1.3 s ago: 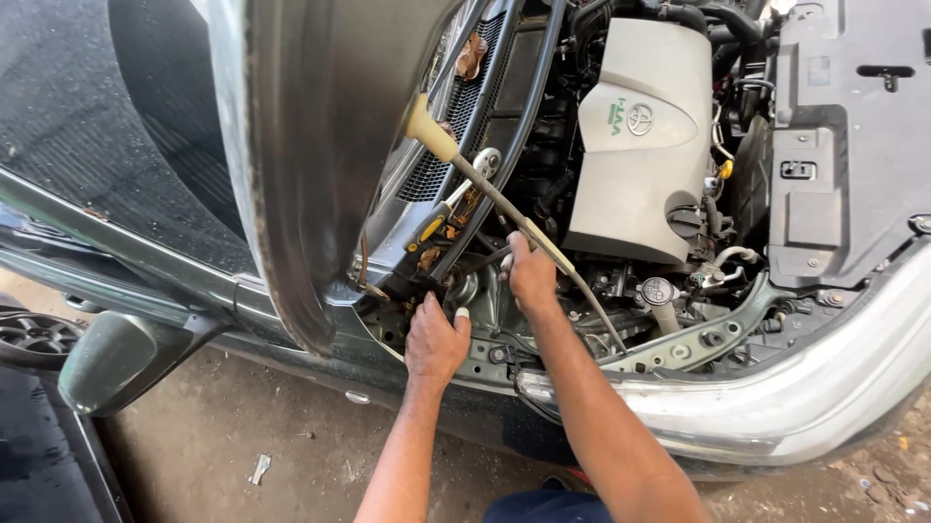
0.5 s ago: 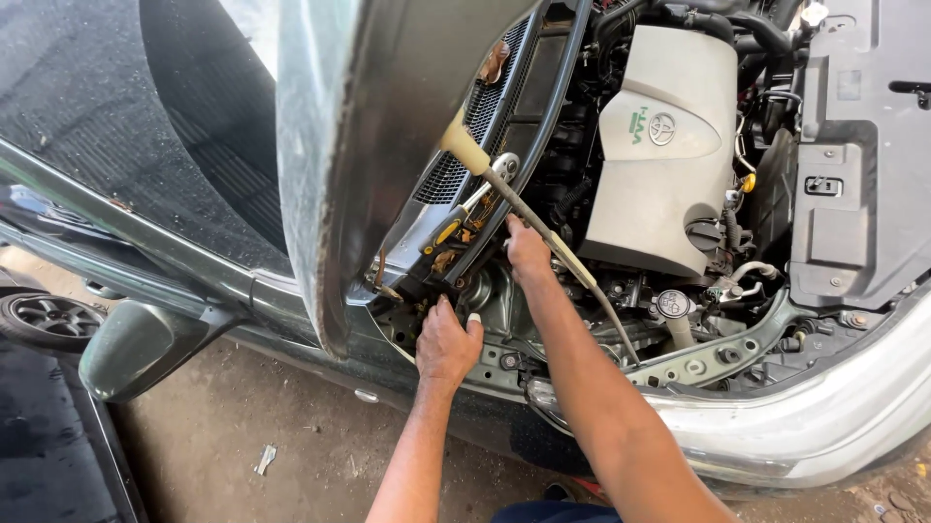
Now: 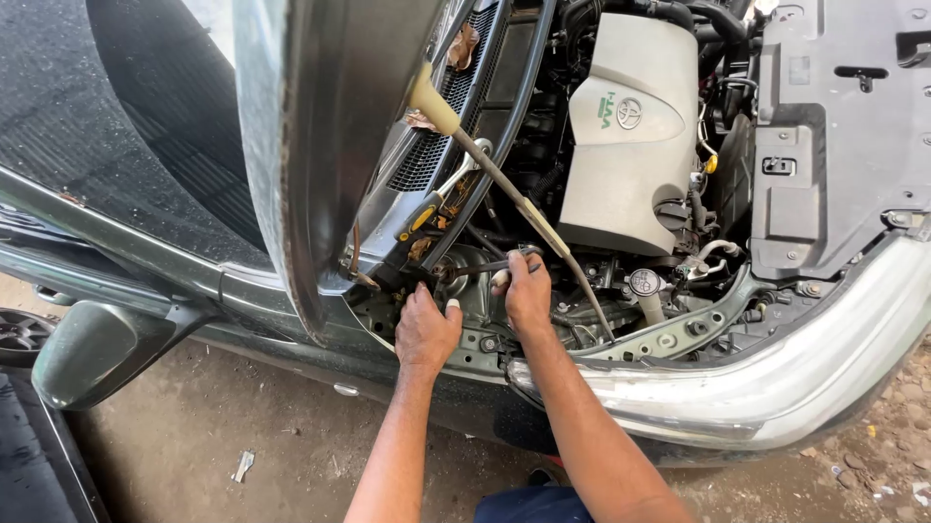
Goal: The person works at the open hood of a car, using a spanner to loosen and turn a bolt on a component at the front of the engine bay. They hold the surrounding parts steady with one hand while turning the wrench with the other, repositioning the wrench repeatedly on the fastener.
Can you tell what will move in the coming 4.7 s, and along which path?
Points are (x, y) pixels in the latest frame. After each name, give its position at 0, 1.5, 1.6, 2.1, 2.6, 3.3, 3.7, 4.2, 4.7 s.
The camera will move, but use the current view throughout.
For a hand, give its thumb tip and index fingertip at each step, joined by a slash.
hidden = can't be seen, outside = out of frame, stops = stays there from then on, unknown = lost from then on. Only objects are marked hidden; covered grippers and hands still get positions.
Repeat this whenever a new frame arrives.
dark steel spanner: (489, 267) (486, 259) (483, 271) (477, 255) (485, 251) (484, 285) (479, 284) (468, 238) (482, 264)
right hand: (517, 250)/(511, 261) (511, 244)/(509, 255) (509, 258)/(506, 264) (493, 235)/(496, 239) (513, 227)/(507, 237) (505, 284)/(501, 280) (500, 288)/(497, 283) (485, 206)/(488, 210) (512, 251)/(510, 252)

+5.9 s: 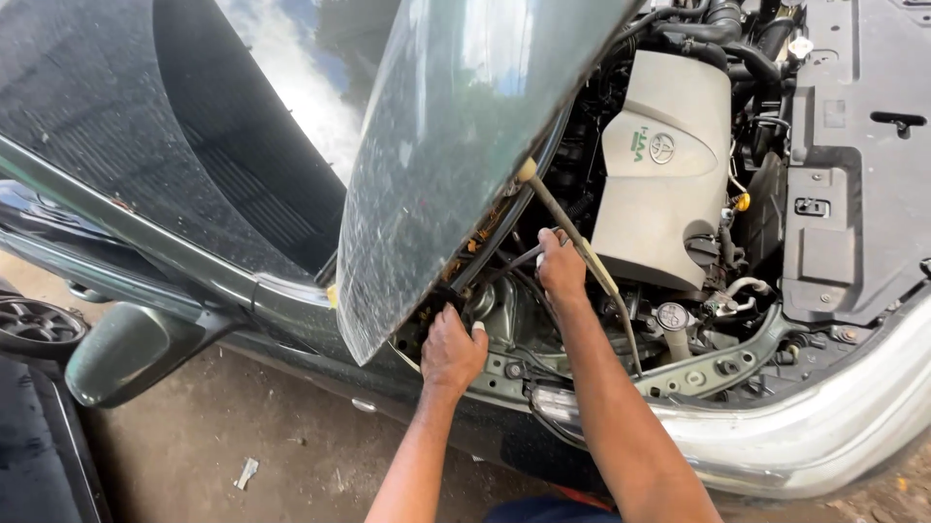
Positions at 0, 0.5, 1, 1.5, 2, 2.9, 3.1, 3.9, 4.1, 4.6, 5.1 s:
dark steel spanner: (515, 263) (515, 290) (509, 313) (494, 270) (510, 257) (509, 260) (503, 267) (501, 315) (502, 310) (504, 275) (505, 307)
right hand: (538, 233)/(537, 243) (549, 281)/(546, 282) (534, 310)/(533, 308) (518, 228)/(517, 242) (538, 229)/(532, 240) (529, 243)/(531, 247) (532, 233)/(533, 241) (532, 315)/(528, 319) (528, 307)/(526, 315) (528, 246)/(529, 253) (529, 297)/(529, 308)

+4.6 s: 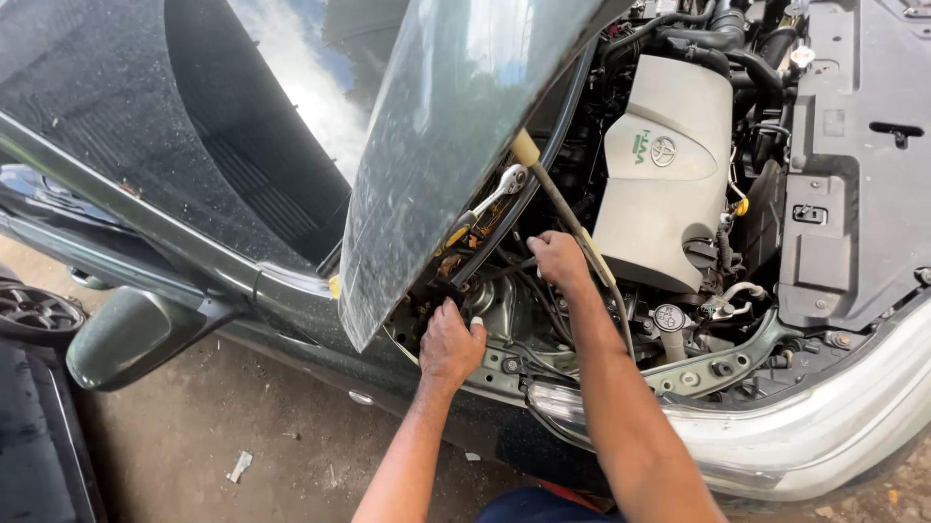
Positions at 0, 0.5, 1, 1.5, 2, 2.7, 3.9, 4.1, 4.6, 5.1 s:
dark steel spanner: (509, 269) (510, 300) (498, 310) (488, 308) (487, 305) (490, 287) (495, 281) (492, 305) (479, 324) (469, 315)
left hand: (479, 319)/(448, 299) (479, 320)/(447, 298) (483, 320)/(447, 298) (489, 317)/(452, 293) (499, 336)/(500, 309) (492, 319)/(499, 301) (475, 321)/(445, 294) (473, 322)/(446, 297) (470, 333)/(452, 302) (460, 336)/(450, 303)
right hand: (534, 240)/(535, 248) (534, 291)/(533, 301) (521, 314)/(521, 323) (501, 317)/(512, 319) (510, 302)/(517, 306) (497, 284)/(515, 277) (510, 295)/(524, 287) (501, 317)/(516, 312) (480, 343)/(489, 335) (474, 333)/(481, 333)

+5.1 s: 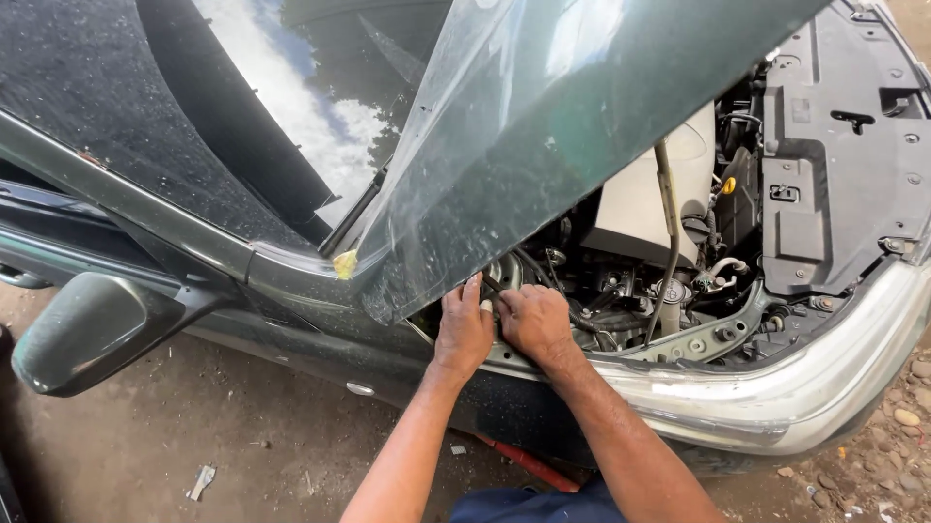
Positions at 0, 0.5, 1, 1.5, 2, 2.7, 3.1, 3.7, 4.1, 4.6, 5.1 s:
dark steel spanner: (495, 286) (515, 271) (534, 258) (552, 245) (550, 234) (516, 233) (516, 235) (528, 260) (523, 247) (525, 247) (534, 267)
left hand: (486, 307)/(475, 275) (549, 268)/(540, 235) (539, 228)/(540, 230) (540, 255)/(536, 246) (555, 240)/(548, 225) (526, 221)/(537, 228) (518, 226)/(536, 220) (534, 264)/(546, 266) (543, 241)/(557, 242) (544, 237)/(555, 239) (542, 279)/(543, 280)
right hand: (500, 303)/(508, 303) (562, 192)/(554, 198) (564, 238)/(577, 221) (601, 231)/(596, 226) (560, 239)/(563, 246) (547, 199)/(546, 213) (560, 193)/(561, 207) (574, 267)/(576, 284) (567, 240)/(573, 260) (572, 222)/(570, 243) (575, 275)/(584, 295)

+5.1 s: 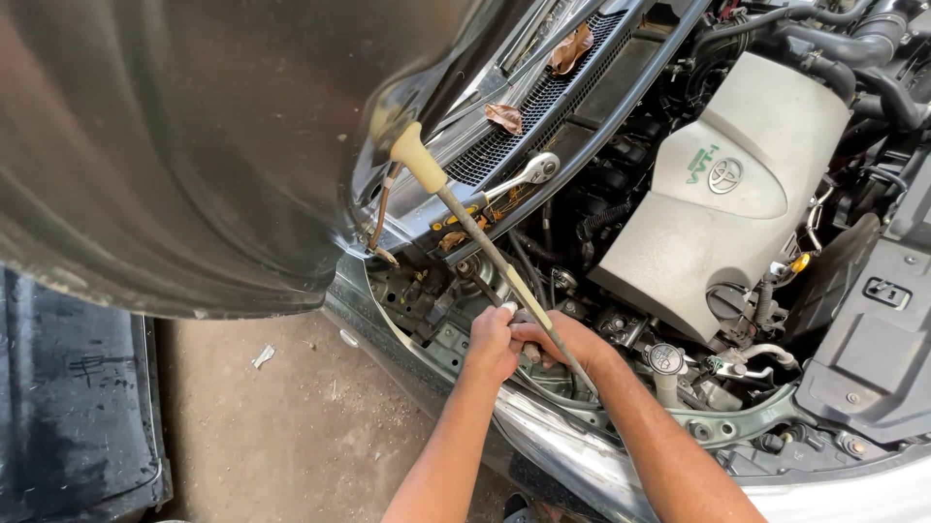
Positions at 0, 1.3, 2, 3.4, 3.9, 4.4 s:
dark steel spanner: (492, 296) (502, 245) (467, 309) (492, 253) (487, 301) (464, 315)
left hand: (508, 307)/(513, 308) (535, 228)/(547, 225) (492, 317)/(500, 318) (528, 245)/(542, 248) (502, 314)/(507, 315) (494, 325)/(497, 327)
right hand: (514, 324)/(520, 347) (548, 218)/(555, 233) (494, 336)/(496, 362) (549, 236)/(551, 254) (513, 316)/(514, 336) (492, 337)/(497, 363)

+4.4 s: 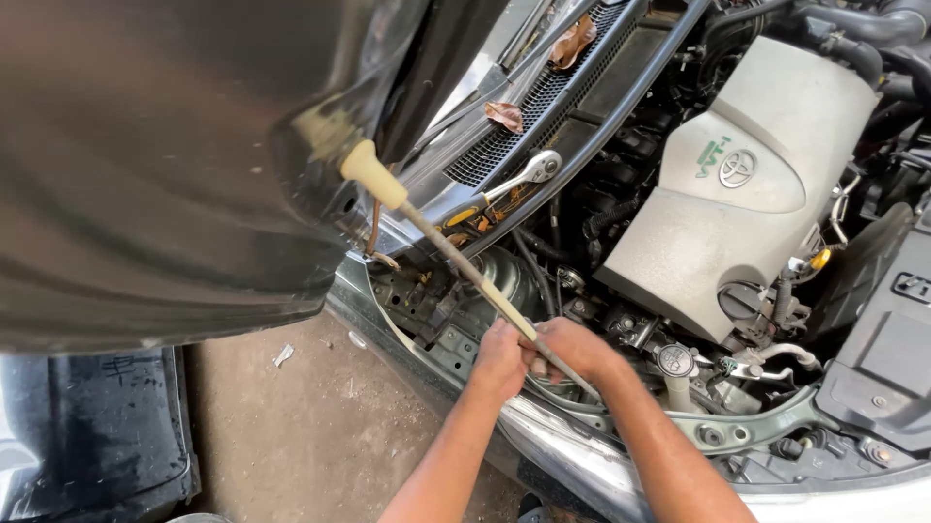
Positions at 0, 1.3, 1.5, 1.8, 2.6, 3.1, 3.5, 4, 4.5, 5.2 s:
dark steel spanner: (496, 309) (518, 256) (526, 278) (518, 285) (497, 262) (494, 259) (496, 251) (522, 216) (537, 211) (503, 264)
left hand: (526, 319)/(530, 320) (550, 246)/(566, 248) (551, 277)/(563, 280) (537, 293)/(554, 301) (462, 286)/(465, 260) (469, 272)/(448, 221) (469, 277)/(446, 220) (465, 270)/(444, 215) stops
right hand: (526, 330)/(532, 356) (561, 232)/(574, 250) (565, 273)/(573, 294) (604, 358)/(604, 364) (509, 288)/(510, 269) (501, 274)/(504, 259) (493, 251)/(518, 267) (583, 137)/(571, 164) (574, 181)/(579, 188) (534, 267)/(539, 270)

